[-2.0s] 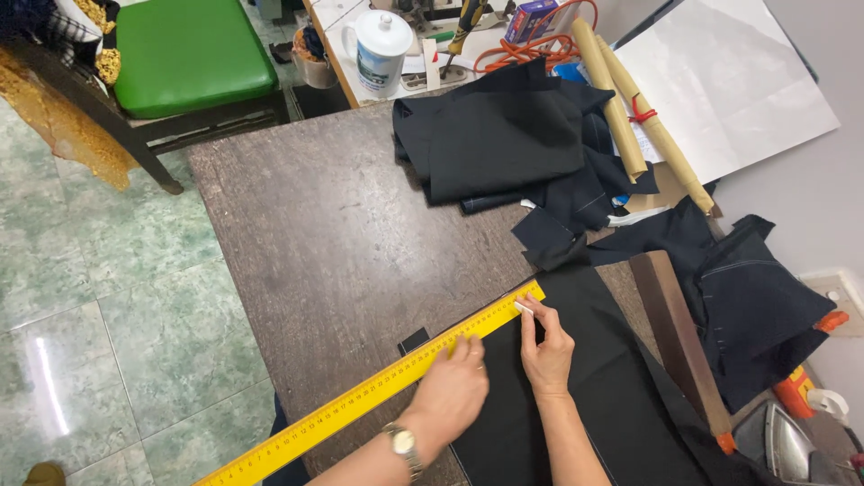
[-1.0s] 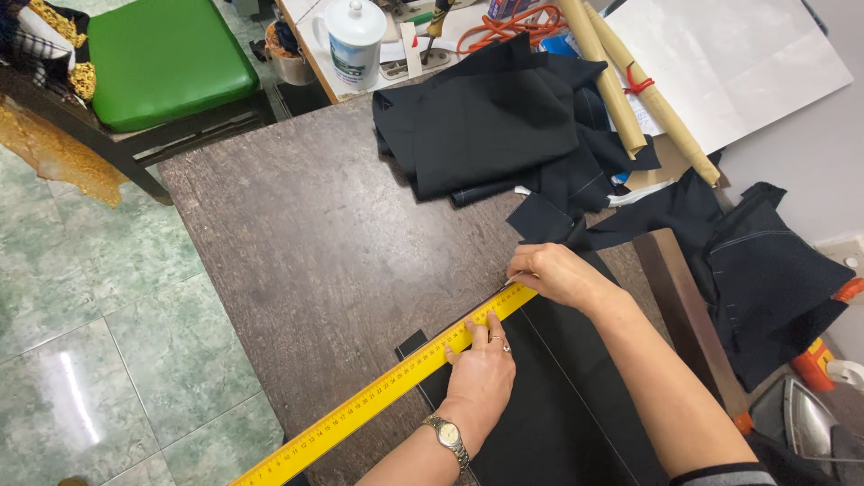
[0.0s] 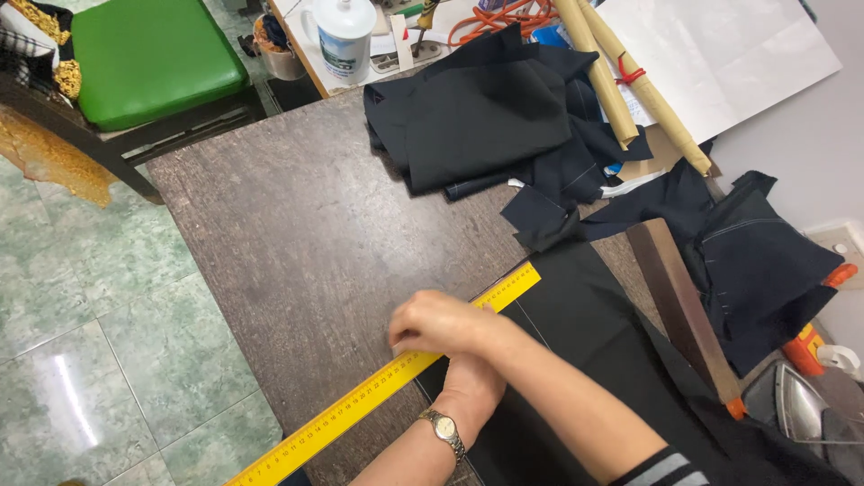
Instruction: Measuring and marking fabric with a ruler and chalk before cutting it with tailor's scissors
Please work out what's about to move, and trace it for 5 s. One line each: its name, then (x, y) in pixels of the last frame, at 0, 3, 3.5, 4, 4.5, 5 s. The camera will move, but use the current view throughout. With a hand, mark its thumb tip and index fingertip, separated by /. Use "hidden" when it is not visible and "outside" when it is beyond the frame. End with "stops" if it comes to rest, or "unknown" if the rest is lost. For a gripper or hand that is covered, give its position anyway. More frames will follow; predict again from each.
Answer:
long yellow ruler: (378, 387) (450, 418) (454, 422) (459, 433) (452, 431) (476, 457)
right hand: (396, 350)/(393, 350) outside outside outside outside outside

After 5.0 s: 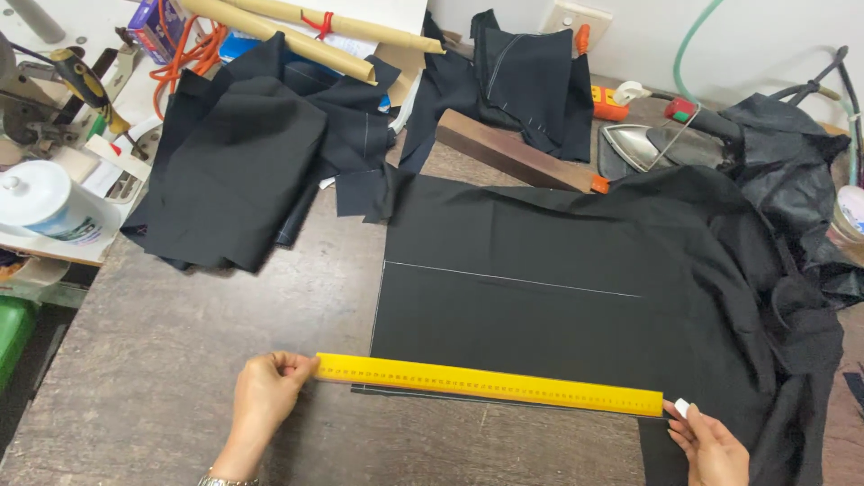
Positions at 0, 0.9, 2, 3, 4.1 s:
long yellow ruler: (489, 383) (487, 388) (488, 391) (472, 394) (486, 395)
left hand: (313, 362)/(309, 374) (314, 365)/(309, 375) (315, 368)/(309, 380) (571, 416)/(606, 409) (382, 352)/(384, 340)

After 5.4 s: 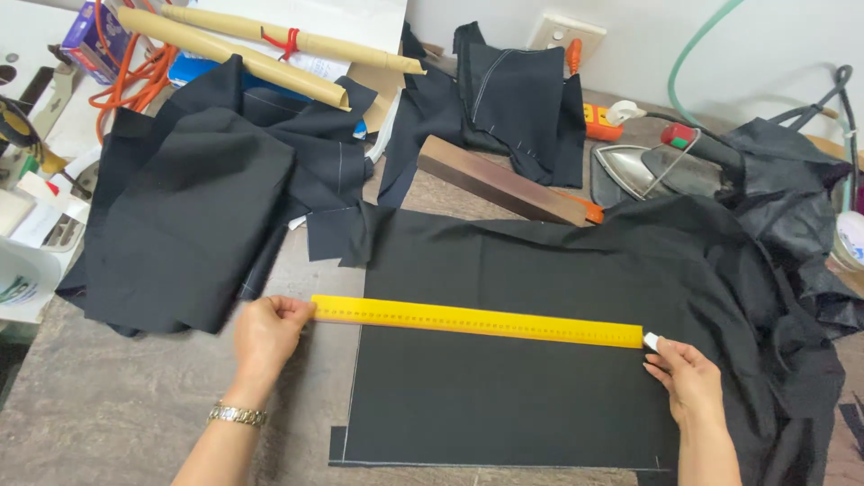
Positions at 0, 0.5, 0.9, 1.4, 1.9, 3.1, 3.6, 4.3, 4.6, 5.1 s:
long yellow ruler: (478, 321) (478, 320) (476, 319) (476, 319) (475, 320) (476, 317) (487, 320) (493, 323) (472, 318) (675, 322)
white tailor's chalk: (652, 342) (659, 346) (660, 347) (660, 348) (660, 348) (671, 366) (664, 340) (682, 389) (693, 443) outside
left hand: (310, 309)/(308, 318) (313, 301)/(308, 312) (313, 301)/(307, 311) (313, 301)/(307, 312) (312, 301)/(307, 313) (527, 350)/(527, 340) (623, 367)/(634, 345) (587, 351)/(598, 329) (490, 337)/(485, 313) (645, 356)/(638, 350)
right hand: (662, 342)/(662, 348) (669, 348)/(666, 349) (668, 347)/(667, 350) (668, 346)/(666, 351) (667, 347)/(667, 352) (681, 364)/(675, 363) (668, 339)/(664, 333) (692, 385)/(684, 388) (701, 445)/(695, 450) outside

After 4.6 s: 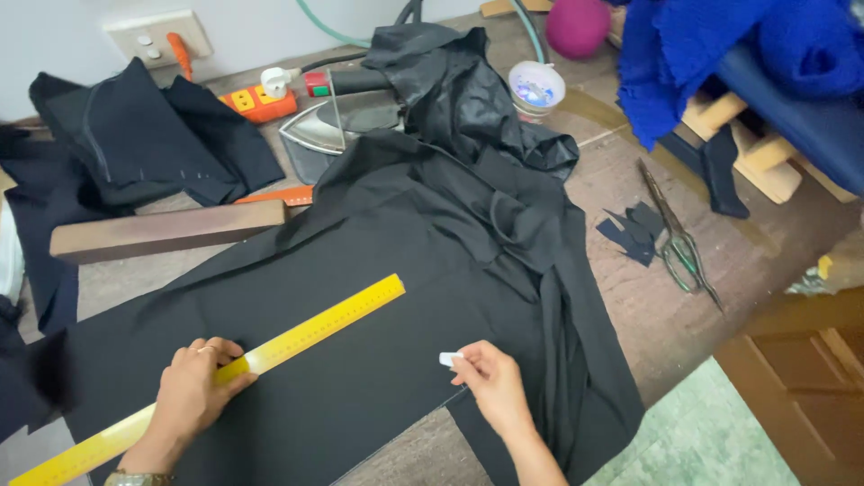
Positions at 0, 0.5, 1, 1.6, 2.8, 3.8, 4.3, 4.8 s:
long yellow ruler: (223, 374) (331, 288) (457, 376) (456, 380) (454, 381) (453, 379) (458, 394) (449, 381)
white tailor's chalk: (450, 359) (398, 438) (505, 455) (502, 464) (499, 468) (500, 465) (521, 483) (447, 313)
left hand: (254, 378)/(241, 357) (346, 325)/(339, 324) (424, 332)/(398, 285) (425, 338)/(408, 292) (448, 369)/(403, 289) stops
right hand: (454, 358)/(455, 363) (411, 432)/(409, 430) (513, 458)/(507, 461) (511, 465)/(508, 466) (508, 470)/(505, 472) (509, 469)/(507, 471) (533, 478)/(526, 485) (453, 312)/(453, 317)

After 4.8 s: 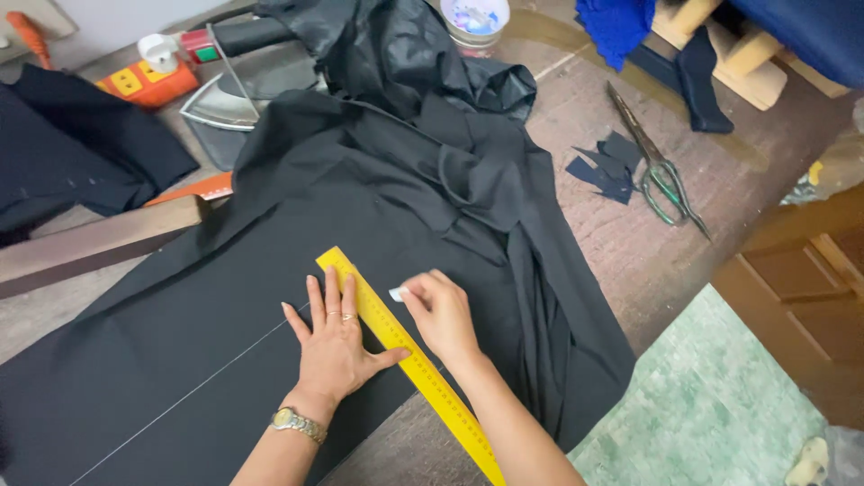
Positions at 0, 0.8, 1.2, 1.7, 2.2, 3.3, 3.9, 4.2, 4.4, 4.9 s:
long yellow ruler: (416, 364) (411, 365) (418, 372) (349, 413) outside (184, 419) (200, 386) (179, 385) stops
white tailor's chalk: (398, 293) (395, 316) (496, 403) (495, 363) outside (432, 434) (430, 283) (373, 252) (364, 254) (356, 256)
left hand: (409, 354)/(348, 274) (407, 360)/(349, 279) (418, 388)/(405, 330) (429, 450)/(420, 450) outside (166, 441)/(182, 415) (209, 374)/(204, 389) (213, 363)/(193, 387) stops
right hand: (405, 291)/(407, 297) (398, 320)/(401, 321) (504, 400)/(505, 405) (505, 367)/(505, 365) outside (445, 441)/(445, 439) (437, 283)/(436, 287) (376, 250)/(379, 253) (367, 250)/(364, 252) (358, 253)/(355, 253)

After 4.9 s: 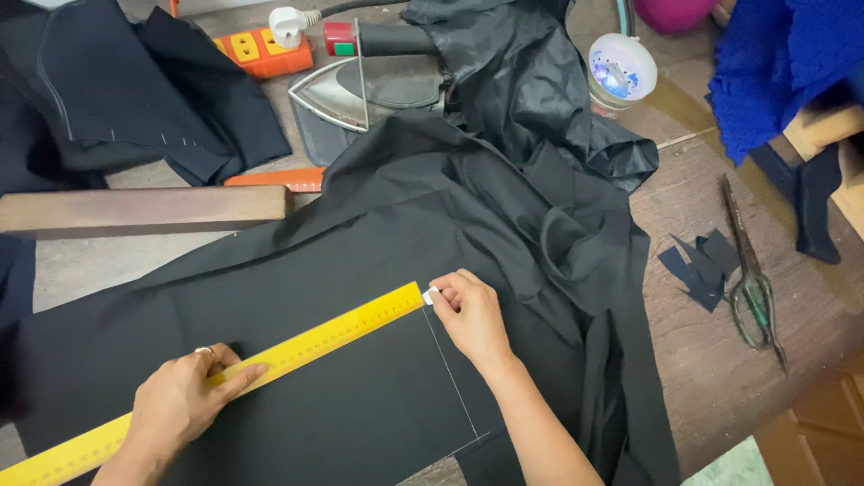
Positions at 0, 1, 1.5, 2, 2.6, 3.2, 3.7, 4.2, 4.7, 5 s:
long yellow ruler: (223, 379) (339, 480) (336, 479) (336, 479) (337, 481) (420, 381) (458, 396) stops
white tailor's chalk: (431, 296) (491, 426) (488, 430) (487, 432) (492, 446) (516, 455) stops
left hand: (261, 367)/(233, 385) outside outside outside outside (409, 369)/(400, 369) (441, 376)/(416, 351) (455, 391)/(428, 311) (458, 397)/(425, 311) (457, 402)/(424, 311)
right hand: (434, 294)/(430, 291) (494, 428)/(491, 420) (494, 433)/(490, 426) (493, 434)/(489, 426) (497, 447)/(494, 452) (524, 461)/(519, 448) (516, 471)/(512, 446) (527, 463)/(516, 455) stops

